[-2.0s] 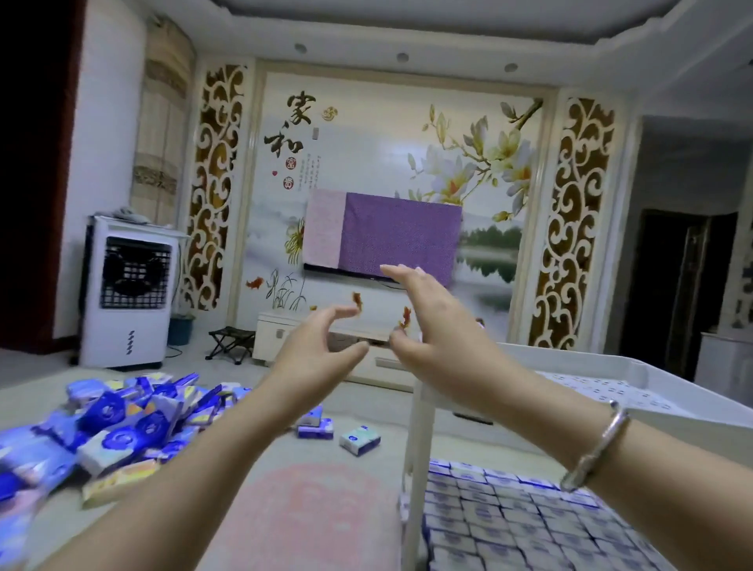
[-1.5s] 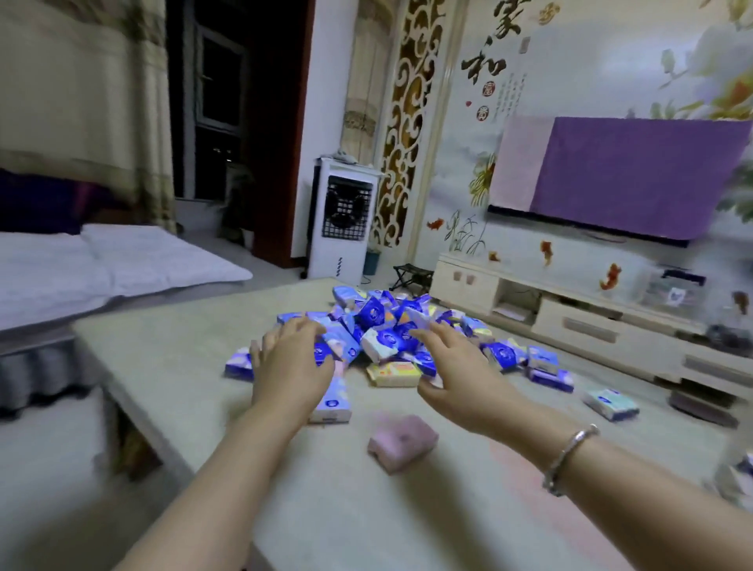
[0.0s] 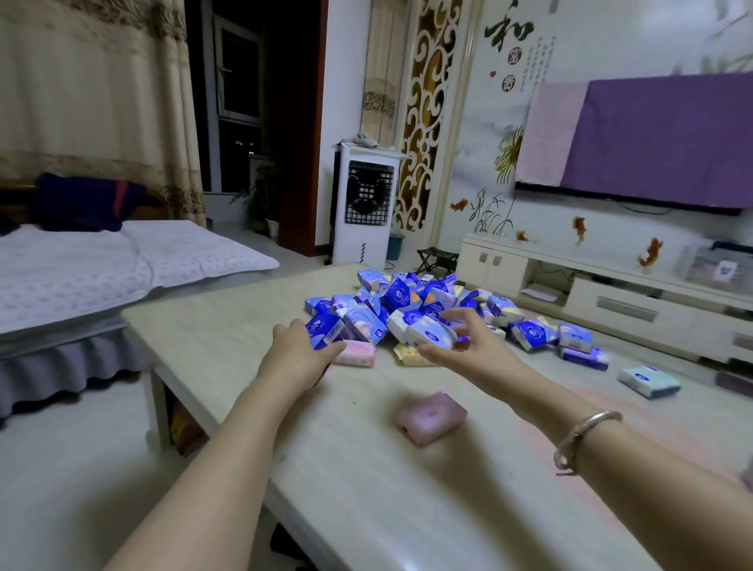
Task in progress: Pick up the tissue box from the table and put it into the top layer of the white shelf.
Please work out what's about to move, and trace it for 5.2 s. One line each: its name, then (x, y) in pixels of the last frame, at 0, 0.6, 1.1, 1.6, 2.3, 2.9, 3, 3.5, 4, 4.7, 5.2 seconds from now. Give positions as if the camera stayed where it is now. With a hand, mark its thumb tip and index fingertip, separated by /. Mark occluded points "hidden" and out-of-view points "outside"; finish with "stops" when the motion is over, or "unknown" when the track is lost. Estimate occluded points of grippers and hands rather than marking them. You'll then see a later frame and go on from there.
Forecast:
blue tissue pack: (324, 328) (734, 207) hidden outside outside outside stops
light blue tissue pack: (428, 333) outside hidden hidden hidden hidden hidden hidden hidden hidden hidden
blue and white tissue pack: (407, 322) (407, 322) (407, 322) (407, 322) (407, 322) (407, 322) (407, 322) (407, 322) (414, 319) (398, 290) (397, 295)
dark blue tissue pack: hidden hidden hidden hidden hidden hidden hidden (433, 314) (433, 314) (424, 299) (411, 298)
left hand: (344, 340)/(314, 340) (716, 155)/outside outside outside outside outside (752, 206)/(729, 178) (401, 329)/(399, 308) (423, 325)/(403, 304) (408, 285)/(399, 277) (424, 286)/(410, 291)
right hand: (417, 344)/(435, 313) outside outside outside outside outside outside (489, 334)/(475, 312) (439, 337)/(446, 308) (448, 314)/(425, 303) (463, 337)/(450, 321)

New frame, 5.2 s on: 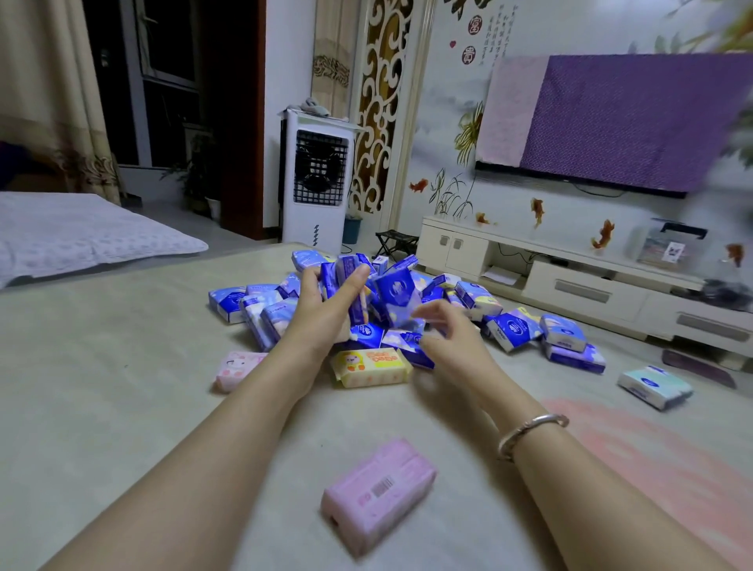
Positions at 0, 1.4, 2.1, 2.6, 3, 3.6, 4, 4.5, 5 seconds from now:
blue and white tissue pack: (333, 285) hidden hidden outside outside hidden hidden hidden hidden
blue and yellow tissue pack: hidden hidden hidden hidden hidden hidden (417, 337) (417, 337) (438, 326)

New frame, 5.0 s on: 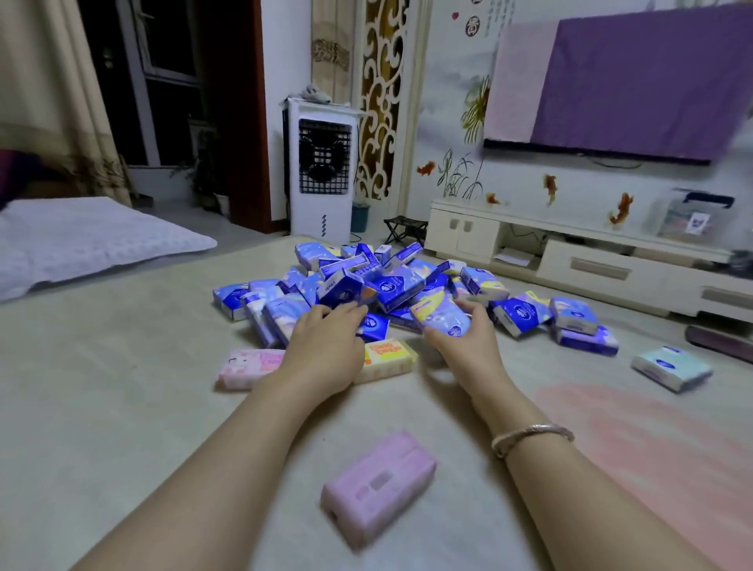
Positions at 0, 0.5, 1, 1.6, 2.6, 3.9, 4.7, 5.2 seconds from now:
blue tissue pack with round logo: (371, 327) (372, 332) (375, 315) (320, 294) hidden hidden hidden hidden
blue and yellow tissue pack: (441, 314) (440, 312) (401, 297) (339, 280) hidden hidden hidden hidden
left hand: (353, 329)/(366, 298) (383, 339)/(363, 314) (396, 342)/(379, 269) (349, 307)/(317, 284) unknown
right hand: (424, 327)/(449, 301) (432, 327)/(452, 293) (402, 297)/(396, 274) (409, 304)/(388, 271) unknown

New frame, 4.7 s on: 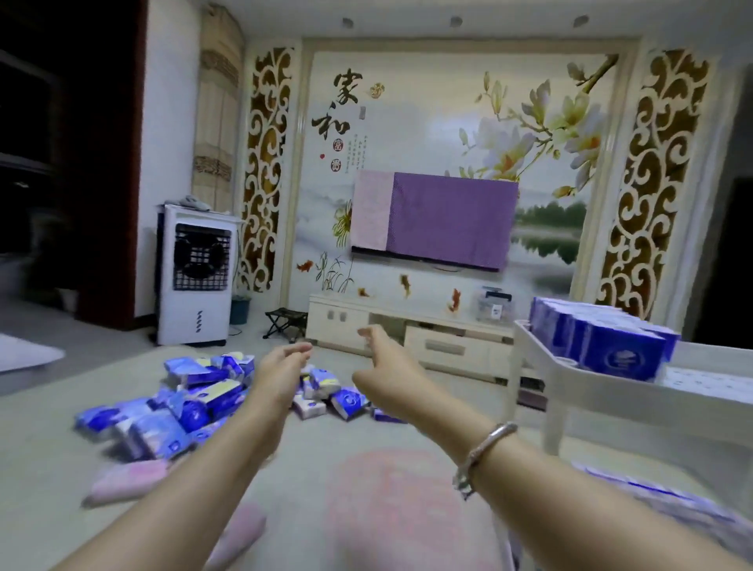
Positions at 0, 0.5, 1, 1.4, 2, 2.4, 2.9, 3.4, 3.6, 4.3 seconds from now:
pale blue tissue pack: (230, 435) (230, 435) (228, 434) (202, 386) (158, 388) (168, 392) (262, 326) (518, 217) (669, 229) (702, 349)
blue tissue pack: hidden hidden (259, 416) (245, 395) (179, 394) (187, 399) (284, 328) (542, 219) hidden hidden
dark blue tissue pack: hidden hidden hidden (231, 415) (231, 415) (237, 405) (302, 326) (563, 224) hidden hidden
left hand: (301, 362)/(315, 346) (208, 413)/(216, 386) (235, 440)/(211, 420) (202, 382)/(198, 362) (173, 373)/(157, 371) (187, 377)/(172, 376) (270, 294)/(272, 307) (515, 205)/(471, 157) (633, 242)/(596, 157) (633, 366)/(613, 332)
right hand: (364, 369)/(356, 327) (291, 418)/(282, 398) (261, 416)/(259, 403) (245, 396)/(248, 392) (226, 407)/(235, 392) (229, 409)/(244, 394) (295, 323)/(297, 328) (516, 203)/(500, 220) (652, 218)/(635, 220) (685, 347)/(663, 334)

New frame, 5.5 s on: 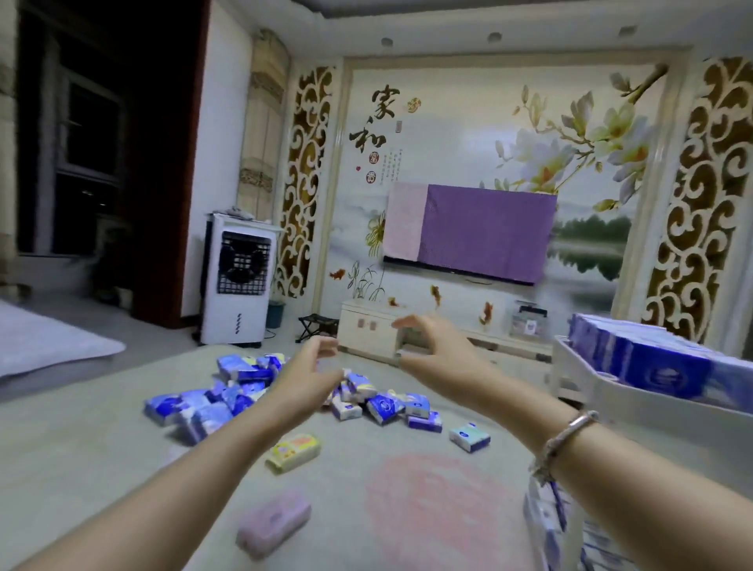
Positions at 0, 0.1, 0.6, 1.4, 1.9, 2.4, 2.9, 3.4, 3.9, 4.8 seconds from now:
light blue tissue pack: (208, 421) (208, 421) (216, 419) (216, 421) (211, 400) (193, 402) (246, 383) (442, 283) outside (740, 350)
dark blue tissue pack: hidden hidden (240, 408) (245, 419) (244, 429) (241, 425) (290, 347) (466, 258) outside (714, 374)
left hand: (340, 368)/(341, 340) (300, 388)/(300, 367) (234, 426)/(193, 398) (215, 427)/(198, 413) (206, 398)/(183, 379) (183, 401)/(183, 384) (246, 380)/(242, 365) (420, 237)/(424, 254) outside/(674, 190) (668, 331)/(647, 340)
right hand: (402, 356)/(388, 319) (355, 381)/(345, 354) (279, 418)/(268, 402) (249, 413)/(230, 389) (256, 423)/(252, 412) (226, 435)/(237, 406) (293, 354)/(296, 335) (451, 296)/(455, 254) outside/(713, 223) (699, 388)/(693, 364)

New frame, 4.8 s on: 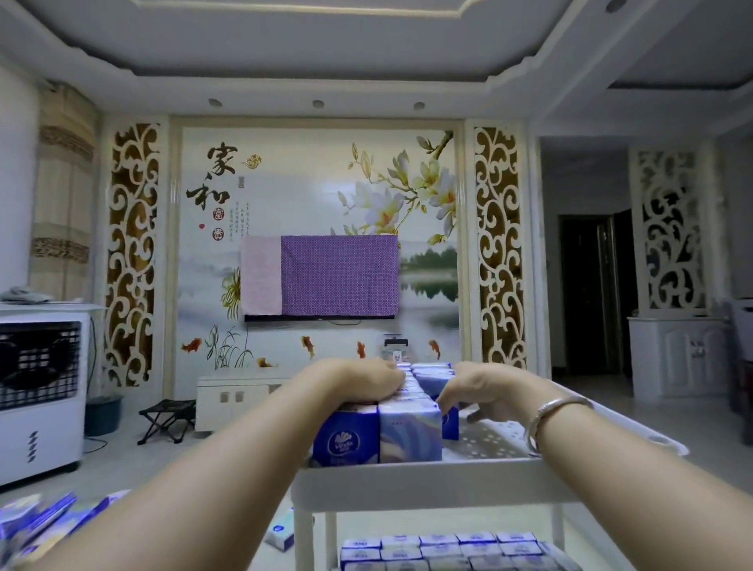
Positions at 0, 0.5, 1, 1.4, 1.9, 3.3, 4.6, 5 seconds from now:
blue and yellow tissue pack: hidden hidden hidden hidden hidden outside outside (225, 351)
blue tissue pack: hidden hidden hidden hidden hidden outside outside (238, 337)
blue tissue pack: hidden hidden hidden hidden hidden hidden (28, 442) (258, 332)
left hand: (402, 370)/(399, 378) (406, 372)/(398, 384) (353, 317)/(364, 326) (146, 394)/(176, 396) outside outside outside (262, 321)/(232, 317)
right hand: (436, 419)/(434, 394) (438, 414)/(441, 406) (458, 347)/(445, 336) (217, 349)/(189, 339) (83, 541)/(88, 536) outside (27, 488)/(14, 442) (200, 375)/(226, 346)

